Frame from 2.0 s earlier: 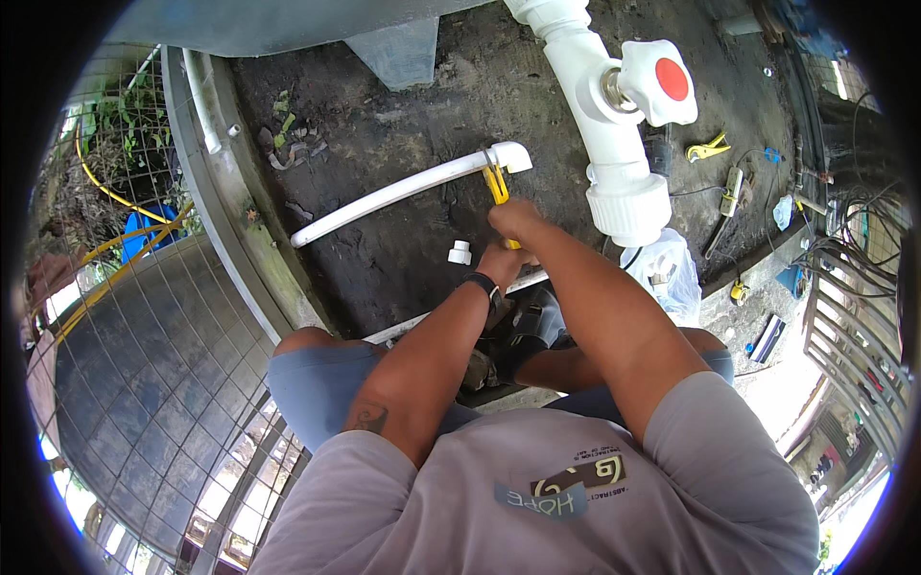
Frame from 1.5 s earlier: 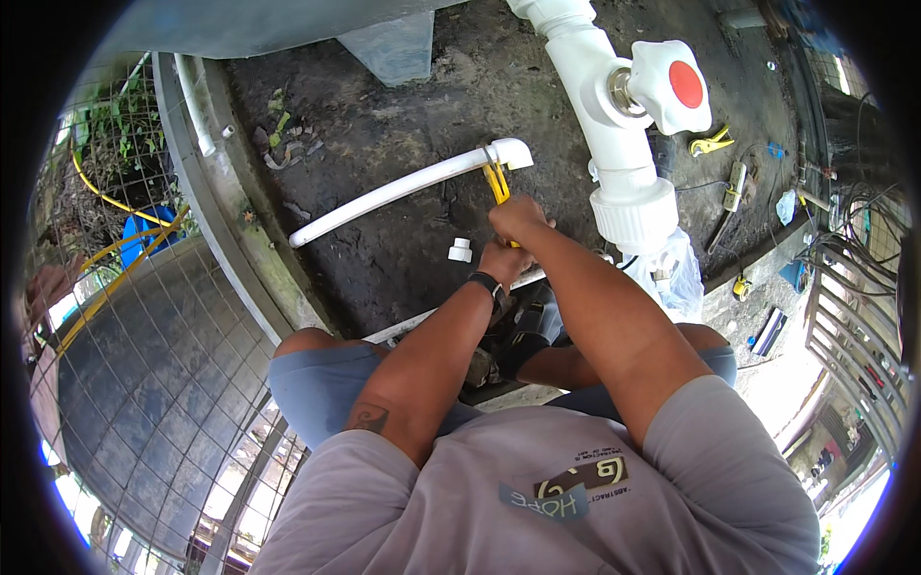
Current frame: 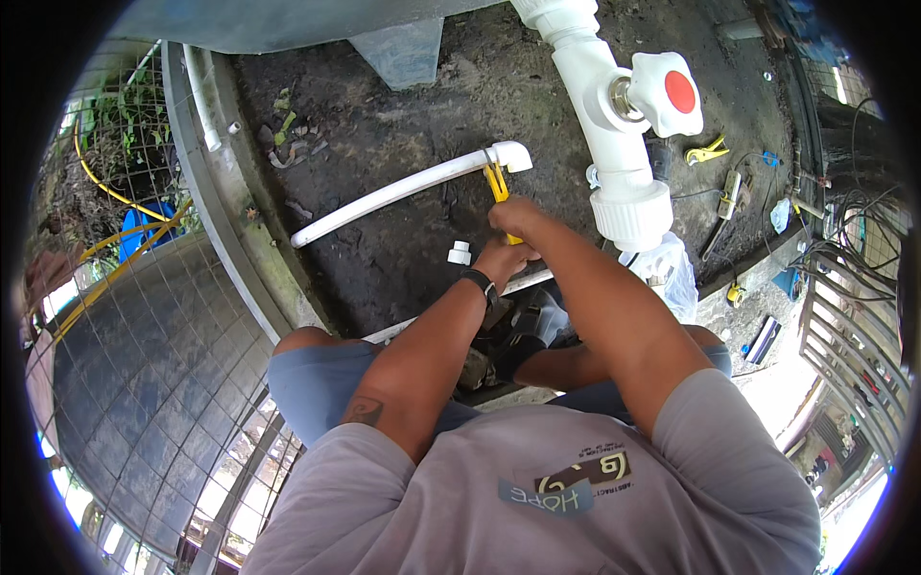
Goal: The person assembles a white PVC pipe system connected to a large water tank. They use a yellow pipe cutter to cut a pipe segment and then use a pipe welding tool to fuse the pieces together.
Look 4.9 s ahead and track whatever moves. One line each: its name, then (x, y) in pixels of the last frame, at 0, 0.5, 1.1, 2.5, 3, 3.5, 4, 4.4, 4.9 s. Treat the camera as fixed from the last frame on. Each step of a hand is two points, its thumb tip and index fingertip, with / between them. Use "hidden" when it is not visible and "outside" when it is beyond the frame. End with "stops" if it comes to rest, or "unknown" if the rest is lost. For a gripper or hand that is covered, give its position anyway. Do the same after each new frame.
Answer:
large yellow pipe cutter: (498, 185) (501, 185) (500, 190) (518, 243) (506, 202) (493, 217) (498, 208) (499, 204) (557, 214)
short white pipe segment: (389, 193) (389, 192) (389, 196) (432, 204) (372, 169) (367, 185) (388, 192) (385, 192) (397, 186)
white elbow fitting: (512, 155) (518, 156) (513, 159) (540, 153) (533, 141) (520, 158) (523, 157) (545, 151) (572, 144)
left hand: (535, 248)/(535, 241) (538, 256)/(536, 239) (542, 250)/(541, 238) (387, 262)/(374, 243) (503, 291)/(479, 238) (521, 297)/(529, 277) (525, 286)/(534, 271) (530, 285)/(530, 274) (406, 230)/(384, 196)
right hand: (495, 218)/(500, 215) (498, 217)/(504, 219) (496, 220)/(503, 219) (516, 276)/(525, 212) (492, 243)/(489, 234) (472, 245)/(479, 238) (478, 240)/(489, 234) (487, 231)/(503, 226) (539, 242)/(569, 225)

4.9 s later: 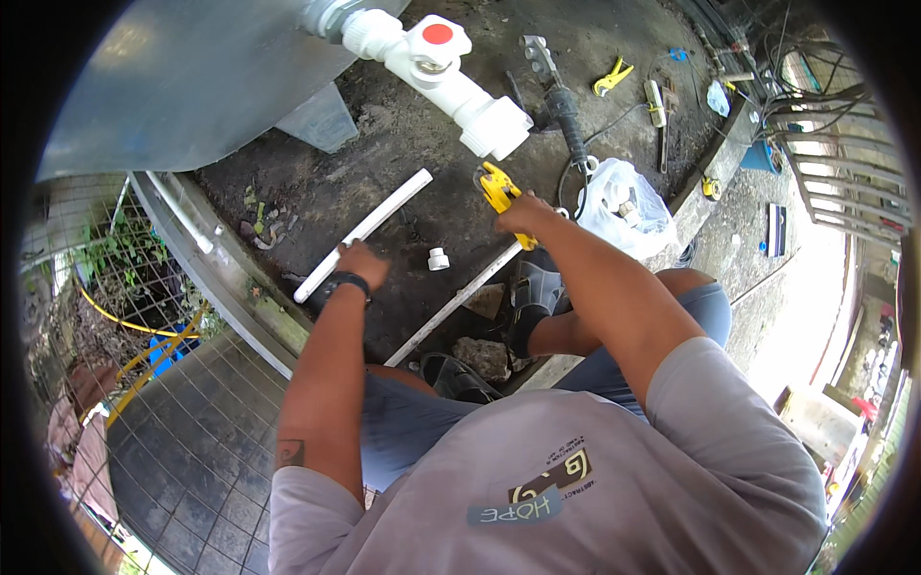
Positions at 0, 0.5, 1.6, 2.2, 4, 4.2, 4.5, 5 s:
large yellow pipe cutter: (501, 193) (510, 152) (416, 112) stops
short white pipe segment: (366, 230) (386, 217) (340, 168) stops
white elbow fitting: (490, 132) (509, 116) (393, 224) (431, 250) (371, 319) (369, 321) (370, 309) (406, 263)
left hand: (387, 263)/(360, 243) (343, 268)/(332, 258) (393, 210)/(394, 216) (432, 286)/(405, 257) (385, 334)/(357, 316) (380, 335)/(356, 321) (378, 325)/(355, 310) (409, 255)/(391, 238)
right hand: (502, 225)/(525, 200) (455, 160)/(468, 134) (404, 229)/(398, 214) (499, 279)/(481, 268) (443, 258)/(433, 252) (439, 267)/(432, 259) (436, 267)/(425, 255) (465, 237)/(458, 226)

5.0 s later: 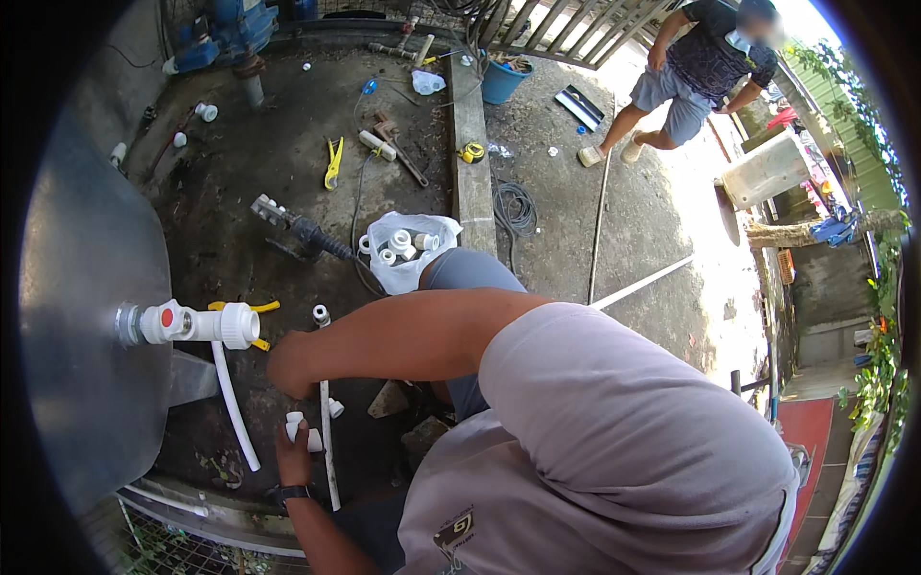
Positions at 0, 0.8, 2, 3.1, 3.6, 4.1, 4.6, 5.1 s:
white elbow fitting: (302, 431) (264, 430) (270, 413) (248, 384) (255, 418) (266, 425) (279, 427) (286, 421)
left hand: (303, 423)/(289, 421) (265, 427)/(269, 411) (271, 445)/(270, 454) (247, 377)/(250, 368) (256, 403)/(256, 395) (285, 420)/(256, 417) (301, 423)/(270, 414) (307, 421)/(289, 408)
right hand: (311, 387)/(305, 382) (302, 445)/(268, 417) (289, 429)/(258, 408) (266, 386)/(241, 381) (273, 410)/(240, 411) (256, 423)/(256, 403) (277, 424)/(271, 412) (270, 417)/(271, 403)

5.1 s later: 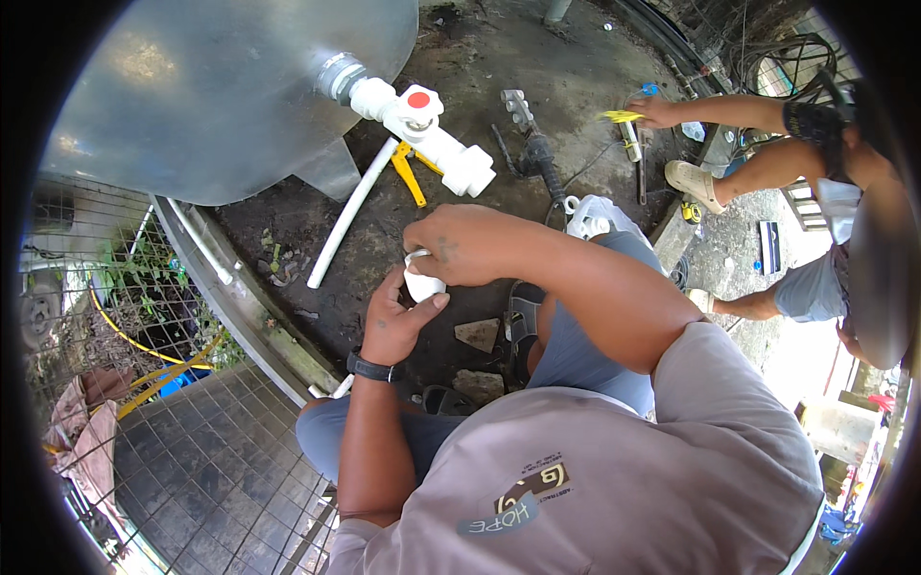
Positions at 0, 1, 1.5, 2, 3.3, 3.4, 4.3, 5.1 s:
white elbow fitting: (423, 280) (504, 216) (504, 200) (509, 202) (427, 203) (411, 192) (414, 107) (409, 104)
left hand: (442, 297)/(431, 271) (517, 217)/(504, 206) (523, 205)/(513, 201) (520, 197)/(515, 196) (438, 177)/(444, 185) (435, 164)/(430, 171) (431, 120)/(425, 94) (424, 122)/(417, 94)
right hand: (419, 265)/(424, 254) (512, 113)/(513, 110) (492, 119)/(497, 119) (490, 180)/(510, 177) (449, 204)/(491, 162) (450, 203)/(492, 163) (453, 200)/(477, 171) (449, 198)/(459, 180)

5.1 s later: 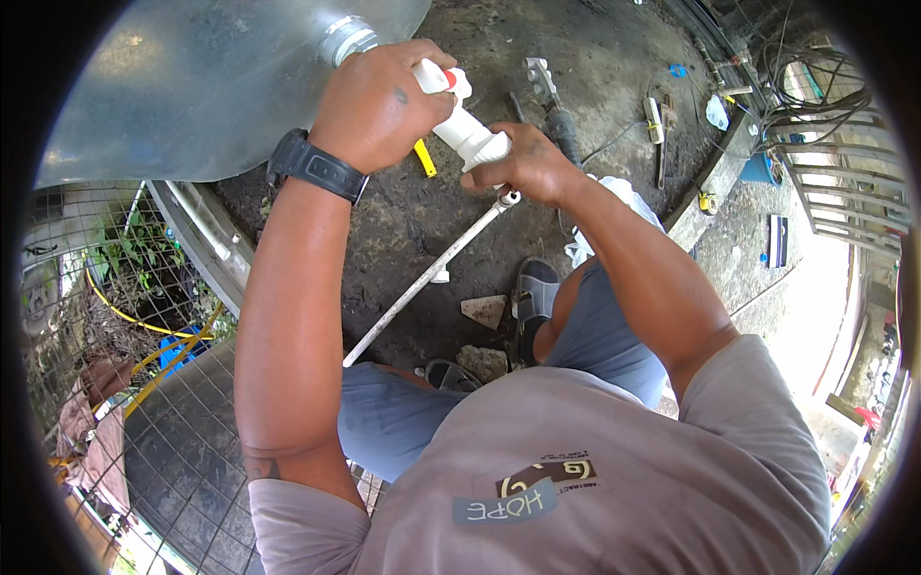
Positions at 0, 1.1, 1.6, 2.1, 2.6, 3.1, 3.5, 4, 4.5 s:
white elbow fitting: (430, 78) hidden hidden hidden hidden (513, 334) (572, 405) (576, 423) (516, 277)
long white pipe: hidden (671, 400) (735, 417) (755, 410) (685, 243) hidden hidden hidden hidden
left hand: (448, 101)/(440, 66) (419, 123)/(427, 44) (431, 127)/(437, 45) (425, 114)/(424, 37) (459, 144)/(411, 66) (537, 304)/(489, 304) (588, 379)/(527, 371) (599, 390)/(526, 380) (533, 266)/(498, 254)
right hand: (469, 184)/(479, 159) (551, 354)/(554, 331) (686, 341)/(684, 331) (722, 265)/(719, 251) (671, 206)/(672, 196) (438, 186)/(469, 141) (426, 179)/(445, 163) (426, 185)/(435, 168) (439, 154)/(449, 169)

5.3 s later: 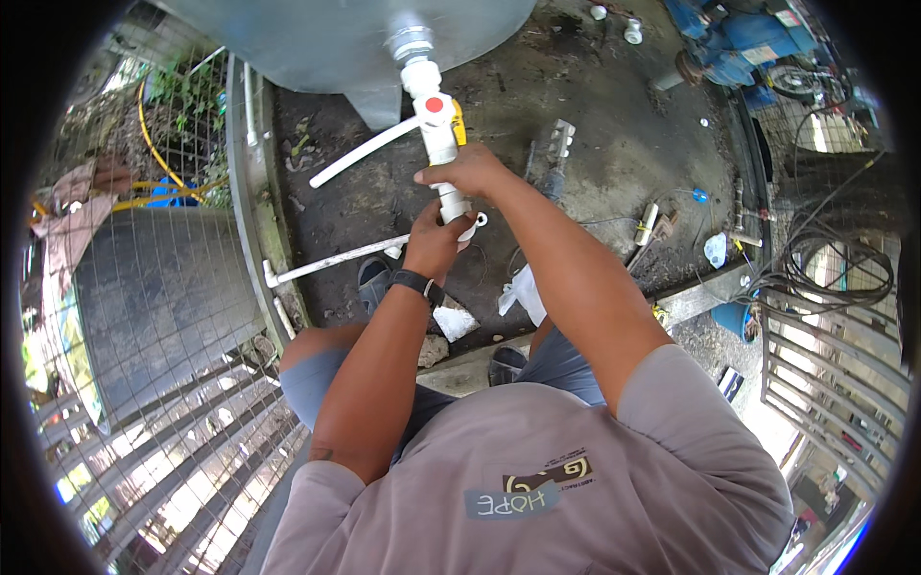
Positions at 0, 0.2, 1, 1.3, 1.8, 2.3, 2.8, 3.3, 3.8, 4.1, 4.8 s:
white elbow fitting: (456, 214) (452, 215) (471, 238) (452, 214) (460, 208) (459, 234) (451, 231) (442, 238) (459, 223) (460, 224) (462, 254)
pipe welding tool: (553, 180) (553, 180) (553, 180) (553, 180) (553, 180) (557, 181) (561, 180) (562, 179) (589, 164) (596, 190) (578, 202)
left hand: (471, 218)/(462, 204) (467, 215)/(459, 201) (488, 251)/(465, 235) (471, 221)/(450, 217) (475, 215)/(465, 207) (473, 244)/(458, 233) (469, 235)/(453, 229) (462, 248)/(443, 236) (477, 231)/(459, 223) (478, 234)/(462, 226) (476, 260)/(465, 257)
right hand: (418, 181)/(448, 175) (414, 177)/(449, 173) (510, 288)/(515, 285) (466, 159)/(496, 133) (420, 176)/(444, 167) (537, 216)/(558, 225) (552, 209)/(563, 206) (550, 200)/(568, 200) (577, 197)/(586, 201) (601, 217)/(606, 199) (612, 216)/(608, 201)

